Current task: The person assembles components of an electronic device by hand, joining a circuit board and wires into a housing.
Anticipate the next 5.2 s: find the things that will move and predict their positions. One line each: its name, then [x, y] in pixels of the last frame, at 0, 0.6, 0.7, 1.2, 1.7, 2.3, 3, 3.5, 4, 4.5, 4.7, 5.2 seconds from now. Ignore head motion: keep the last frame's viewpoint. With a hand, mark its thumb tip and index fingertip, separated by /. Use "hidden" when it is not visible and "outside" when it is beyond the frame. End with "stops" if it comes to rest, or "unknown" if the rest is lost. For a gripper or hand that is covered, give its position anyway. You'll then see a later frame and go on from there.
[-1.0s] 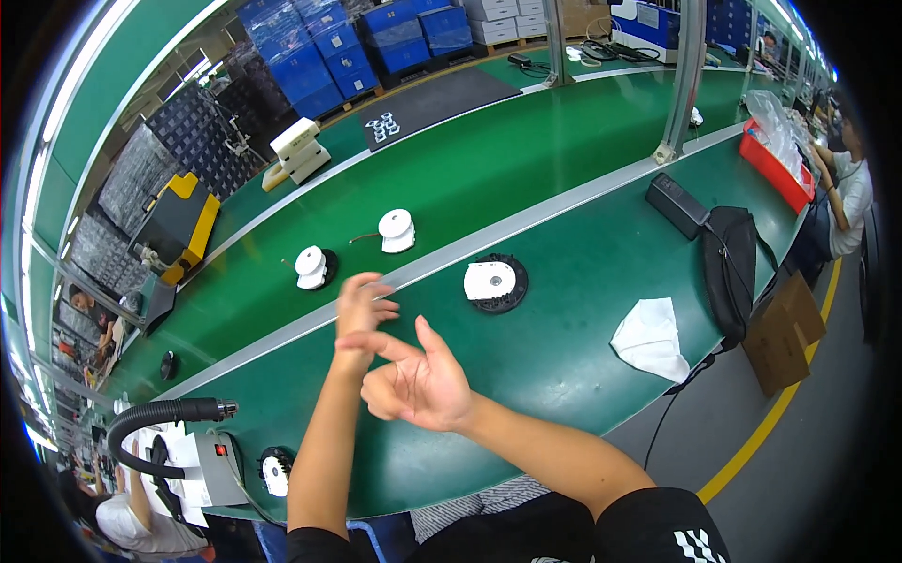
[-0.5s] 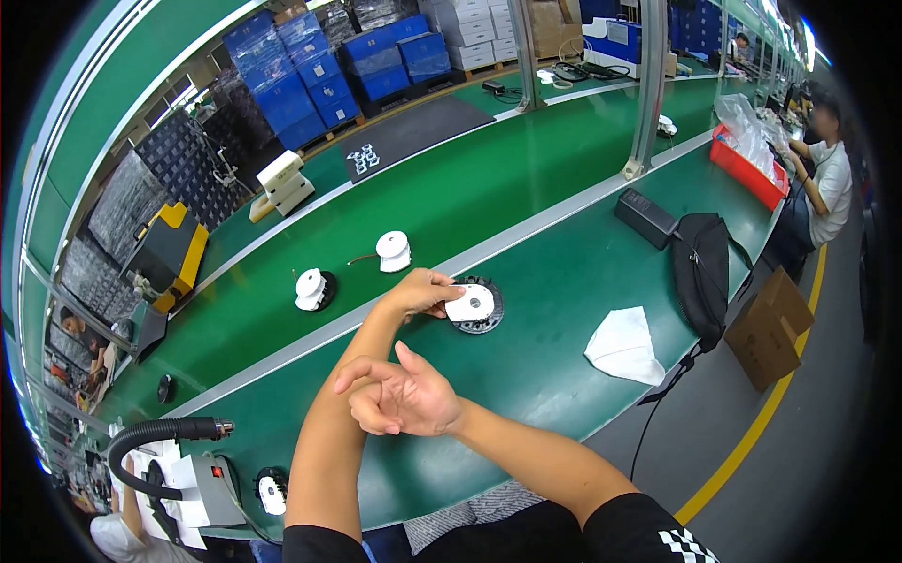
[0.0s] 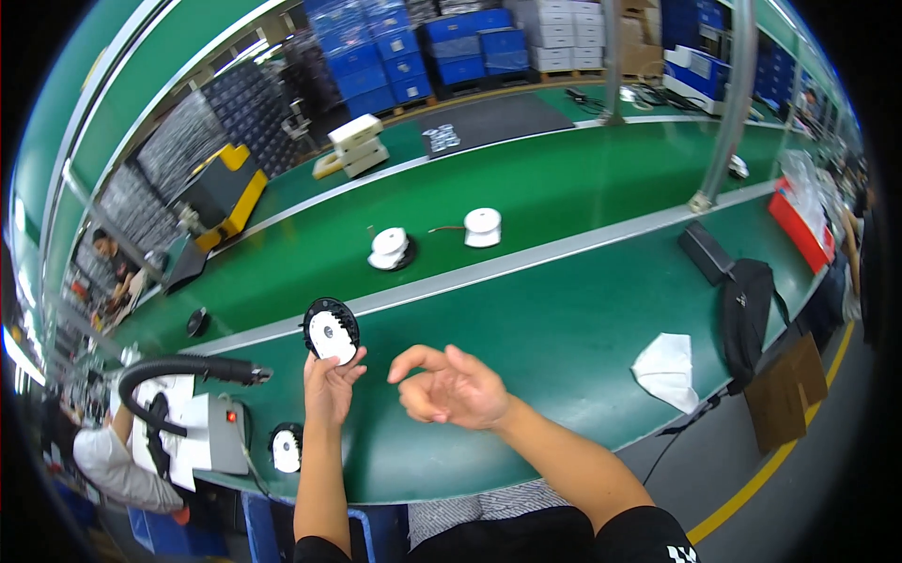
round black housing with white insert: [331, 332] [293, 387] [294, 381] [288, 377] [301, 383] [277, 413] [255, 420] [264, 410] [256, 416] [256, 420] [260, 416] [334, 374]
white motor assembly with red wire: [482, 227] [482, 227] [482, 227] [525, 219] [538, 210] [554, 210] [365, 342] [323, 380] [309, 370] [327, 360] [384, 367] [494, 341]
left hand: [332, 357]/[334, 332] [315, 401]/[314, 390] [315, 395]/[313, 385] [321, 390]/[314, 378] [358, 391]/[347, 368] [334, 389]/[336, 351] [279, 390]/[280, 369] [276, 394]/[279, 368] [275, 397]/[276, 373] [281, 386]/[284, 363] [284, 378]/[295, 356] [356, 329]/[386, 304]
right hand: [453, 341]/[390, 379] [464, 333]/[418, 359] [455, 316]/[430, 332] [511, 207]/[532, 190] [535, 195]/[548, 173] [541, 197]/[552, 173] [371, 300]/[356, 310] [346, 341]/[324, 349] [326, 334]/[310, 337] [344, 321]/[326, 327] [396, 328]/[372, 326] [517, 304]/[482, 292]

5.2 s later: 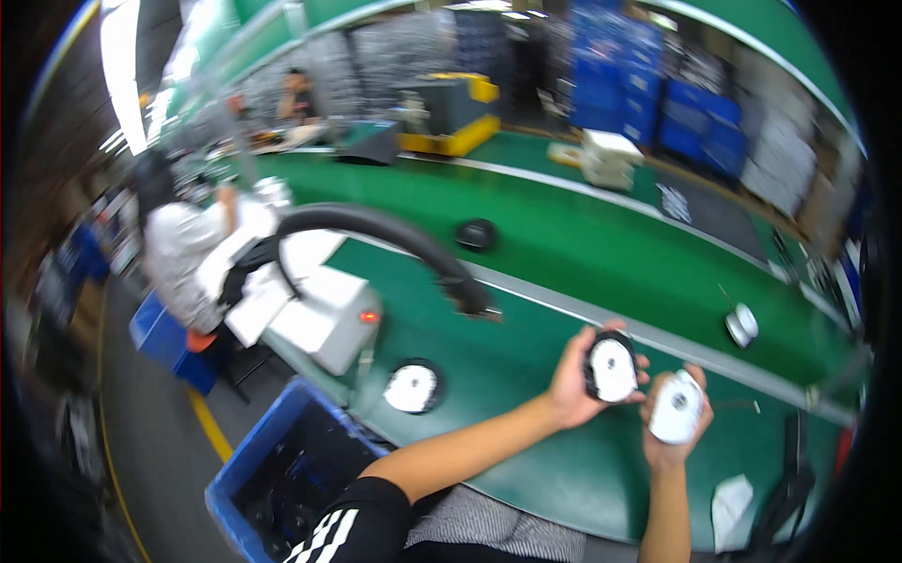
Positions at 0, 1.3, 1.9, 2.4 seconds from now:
round black housing with white insert: [612, 367] [611, 408] [615, 411] [620, 429]
white motor assembly with red wire: [676, 408] [622, 420] [624, 424] [627, 445]
left hand: [584, 328]/[622, 325] [607, 397]/[626, 382] [610, 407]/[629, 390] [617, 419]/[634, 411]
right hand: [706, 391]/[688, 365] [606, 439]/[624, 403] [604, 440]/[619, 408] [677, 447]/[663, 402]

